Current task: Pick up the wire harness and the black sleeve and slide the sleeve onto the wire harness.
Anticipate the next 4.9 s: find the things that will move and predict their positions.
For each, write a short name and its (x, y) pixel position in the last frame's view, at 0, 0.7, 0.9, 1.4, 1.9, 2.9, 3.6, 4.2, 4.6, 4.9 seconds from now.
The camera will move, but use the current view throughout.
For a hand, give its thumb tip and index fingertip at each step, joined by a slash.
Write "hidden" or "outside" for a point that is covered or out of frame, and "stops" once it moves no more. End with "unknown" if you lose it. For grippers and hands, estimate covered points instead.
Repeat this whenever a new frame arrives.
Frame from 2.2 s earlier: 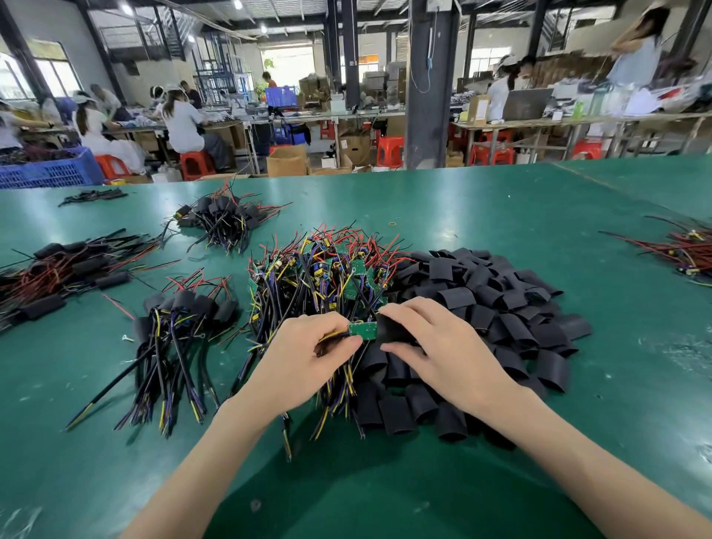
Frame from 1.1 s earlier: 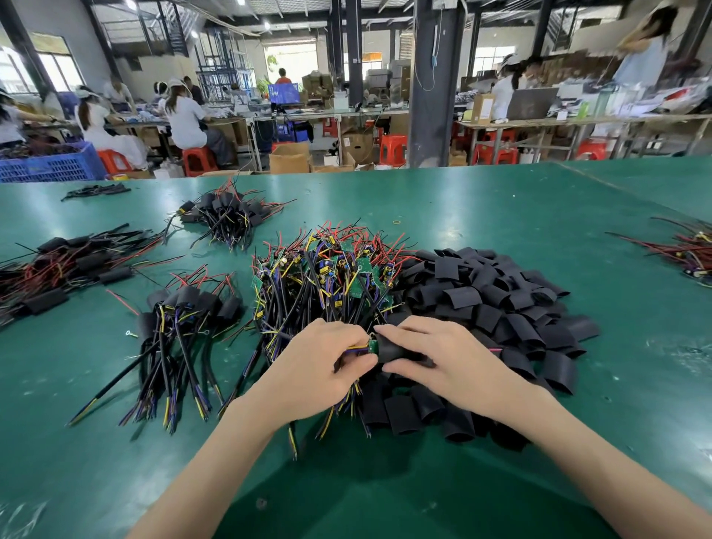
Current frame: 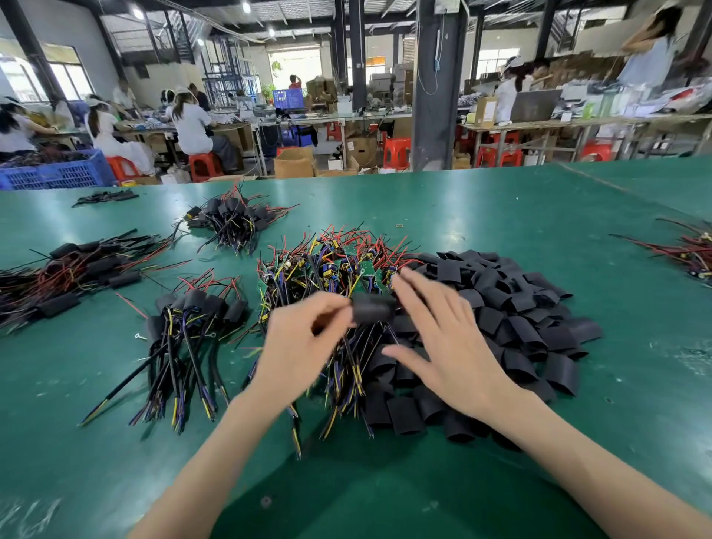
wire harness with circuit board: (347, 312) (194, 324) hidden hidden hidden hidden hidden hidden hidden hidden
black sleeve: (373, 308) (199, 297) hidden hidden hidden hidden hidden hidden hidden hidden
wire harness with circuit board: hidden hidden hidden hidden (260, 318) (272, 298) (321, 272) (301, 250) (309, 303) (318, 308)
black sleeve: hidden hidden hidden hidden hidden hidden (433, 333) (426, 358) (432, 337) (442, 308)
left hand: (346, 312)/(353, 307) (207, 324)/(221, 311) (229, 304)/(244, 293) (216, 318)/(225, 302) (256, 310)/(256, 301) (278, 295)/(274, 267) (315, 270)/(331, 233) (313, 238)/(326, 226) (327, 294)/(334, 290) (339, 297)/(340, 299)
right hand: (386, 344)/(397, 280) (450, 334)/(463, 300) (448, 328)/(459, 296) (443, 325)/(453, 294) (444, 327)/(452, 302) (440, 329)/(449, 304) (448, 331)/(421, 312) (424, 371)/(402, 345) (415, 348)/(410, 320) (424, 314)/(427, 292)

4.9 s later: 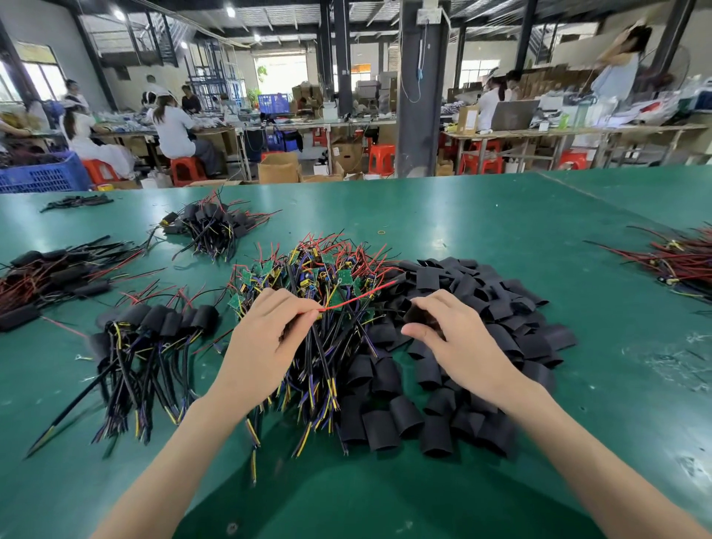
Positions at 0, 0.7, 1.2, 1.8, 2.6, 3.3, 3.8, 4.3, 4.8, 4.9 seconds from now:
wire harness with circuit board: (291, 320) (296, 328) (315, 328) (348, 343) (349, 347) (341, 355) (285, 293) (151, 334) hidden hidden
black sleeve: (419, 318) (414, 318) (390, 329) (377, 347) (375, 347) (370, 355) (314, 283) (154, 309) hidden hidden
left hand: (313, 309)/(315, 311) (319, 316)/(323, 314) (316, 338)/(340, 313) (358, 352)/(359, 330) (347, 349)/(360, 312) (350, 353)/(361, 317) (285, 294)/(284, 269) (168, 335)/(172, 322) (234, 315)/(231, 303) (235, 315)/(226, 302)
right hand: (401, 325)/(405, 302) (397, 329)/(402, 303) (389, 352)/(391, 319) (367, 363)/(364, 328) (369, 361)/(362, 327) (365, 370)/(358, 339) (393, 329)/(401, 285) (416, 344)/(411, 319) (437, 360)/(415, 333) (434, 364)/(417, 333)

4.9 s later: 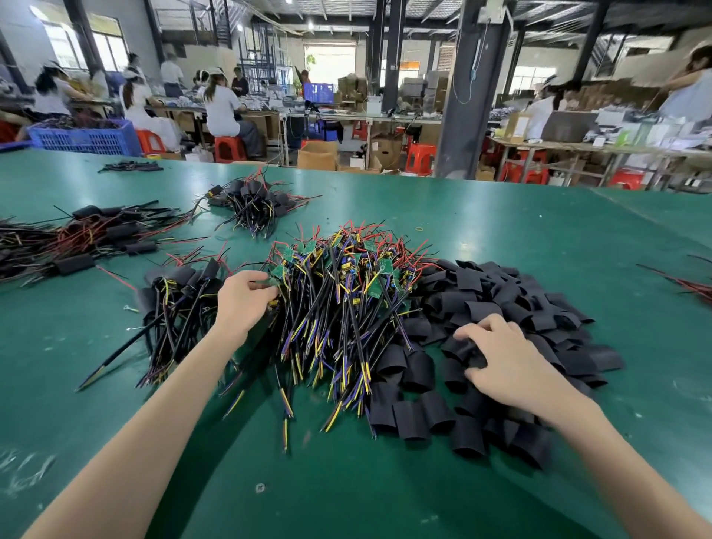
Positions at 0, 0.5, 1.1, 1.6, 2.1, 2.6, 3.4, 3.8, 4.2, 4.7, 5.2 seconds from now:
wire harness with circuit board: (273, 303) (272, 304) (275, 296) (275, 280) (275, 219) (317, 291) (329, 298) (362, 328) (385, 326) (385, 329) (384, 333)
black sleeve: (472, 356) (474, 356) (470, 351) (469, 341) (470, 312) (458, 326) (443, 327) (424, 333) (417, 337) stops
left hand: (272, 288)/(265, 274) (274, 295)/(273, 289) (281, 267)/(274, 273) (285, 257)/(280, 251) (294, 217)/(306, 192) (343, 281)/(342, 284) (350, 292)/(348, 293) (392, 331)/(394, 321) (393, 335)/(398, 306) (387, 332)/(389, 316) (392, 340)/(391, 320)
right hand: (467, 365)/(452, 331) (465, 360)/(465, 336) (457, 352)/(455, 323) (457, 343)/(456, 310) (454, 316)/(465, 279) (448, 339)/(450, 307) (432, 338)/(432, 304) (417, 350)/(413, 314) (403, 350)/(402, 311) (406, 353)/(405, 315) (408, 353)/(407, 314)

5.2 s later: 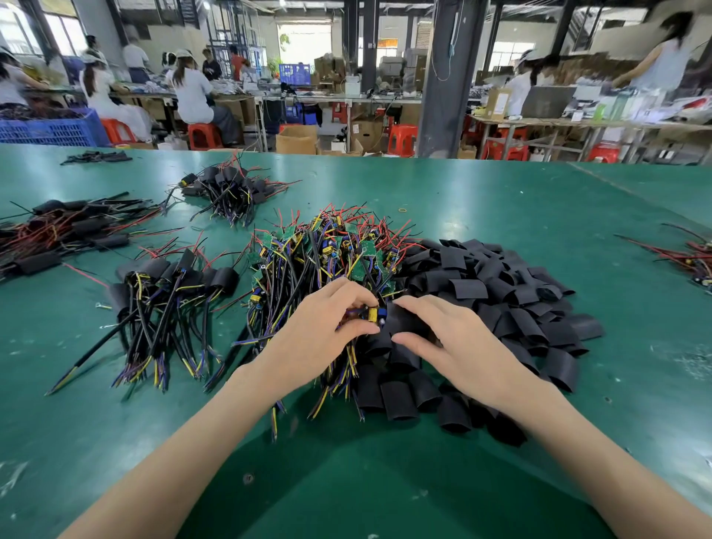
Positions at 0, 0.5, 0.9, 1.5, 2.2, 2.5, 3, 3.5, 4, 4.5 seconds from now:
wire harness with circuit board: (368, 315) (375, 318) (370, 323) (370, 320) (199, 215) (153, 286) hidden hidden hidden hidden
black sleeve: (403, 320) (404, 320) (399, 326) (398, 320) (224, 186) (176, 261) hidden hidden hidden hidden
wire harness with circuit board: hidden hidden hidden hidden hidden hidden (259, 296) (254, 297) (224, 296) (200, 272)
black sleeve: hidden hidden hidden hidden hidden hidden hidden (437, 323) (442, 312) (443, 292)
left hand: (377, 321)/(375, 301) (370, 315)/(387, 294) (375, 321)/(373, 315) (374, 316)/(377, 312) (207, 204)/(202, 197) (156, 276)/(158, 271) (263, 286)/(247, 281) (263, 285)/(259, 285) (237, 282)/(245, 295) (205, 232)/(205, 238)
right hand: (394, 333)/(391, 295) (393, 334)/(392, 298) (389, 341)/(386, 307) (390, 332)/(384, 301) (446, 278)/(471, 233) (442, 308)/(457, 266) (456, 306)/(461, 278) (445, 332)/(418, 308) (428, 315)/(422, 304) (430, 297)/(427, 265)

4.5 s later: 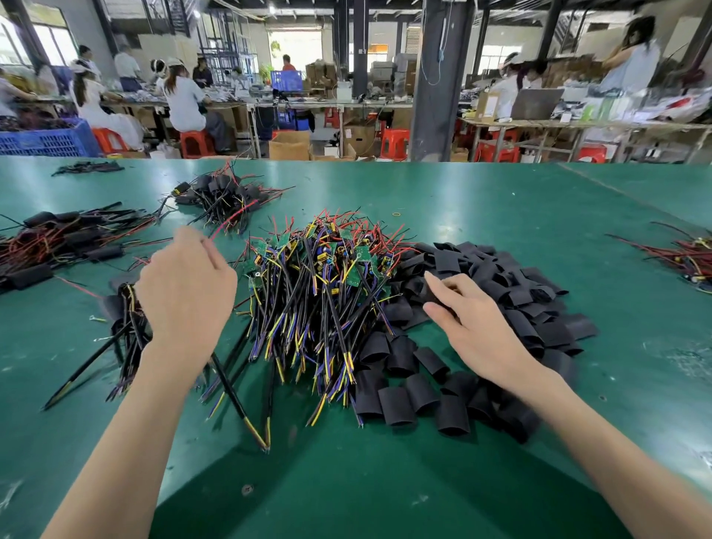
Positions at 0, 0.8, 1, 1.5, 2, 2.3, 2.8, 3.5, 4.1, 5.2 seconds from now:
wire harness with circuit board: (195, 283) (296, 302) (318, 311) (358, 317) (374, 313) (374, 322) (365, 333) (158, 292) hidden hidden
black sleeve: (438, 297) (424, 304) (413, 312) (402, 319) (412, 319) (408, 323) (397, 335) (179, 261) (169, 273) (169, 273)
left hand: (199, 243)/(199, 250) (332, 288)/(334, 297) (349, 297)/(349, 305) (369, 331)/(372, 286) (364, 319)/(370, 310) (369, 330)/(373, 319) (374, 341)/(379, 312) (168, 271)/(162, 262) (229, 282)/(241, 275) (222, 298)/(238, 287)
right hand: (426, 302)/(421, 270) (410, 319)/(407, 285) (402, 330)/(400, 295) (392, 332)/(389, 296) (399, 334)/(400, 295) (394, 340)/(394, 304) (386, 352)/(383, 316) (460, 307)/(458, 274) (451, 311)/(454, 291) (445, 317)/(447, 292)

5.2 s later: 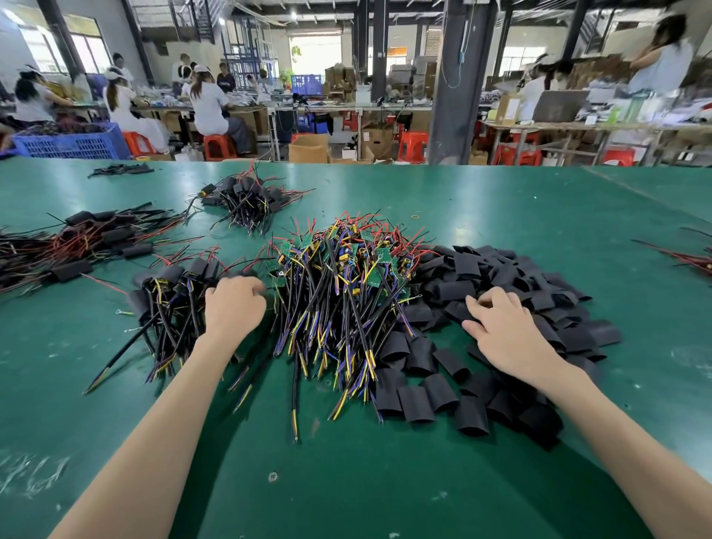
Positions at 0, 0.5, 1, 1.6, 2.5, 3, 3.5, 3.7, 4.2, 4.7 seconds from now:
wire harness with circuit board: hidden (272, 275) (274, 266) (280, 248) (314, 219) (328, 297) (333, 305) (334, 309) (358, 312) (348, 312)
black sleeve: (459, 312) (459, 312) (459, 312) (459, 312) (461, 308) (452, 304) (456, 299) (453, 299) (410, 318) (438, 312)
left hand: (246, 294)/(262, 284) (258, 273)/(265, 274) (272, 258)/(273, 251) (284, 246)/(284, 237) (353, 199)/(349, 191) (346, 289)/(354, 288) (352, 295)/(363, 303) (351, 302)/(364, 309) (390, 313)/(395, 299) (370, 300)/(379, 297)
right hand: (463, 318)/(466, 294) (461, 321)/(464, 293) (456, 320)/(458, 294) (454, 323)/(456, 298) (460, 314)/(466, 288) (440, 320)/(442, 291) (441, 311)/(441, 282) (442, 312)/(440, 282) (418, 341)/(411, 303) (431, 327)/(426, 297)

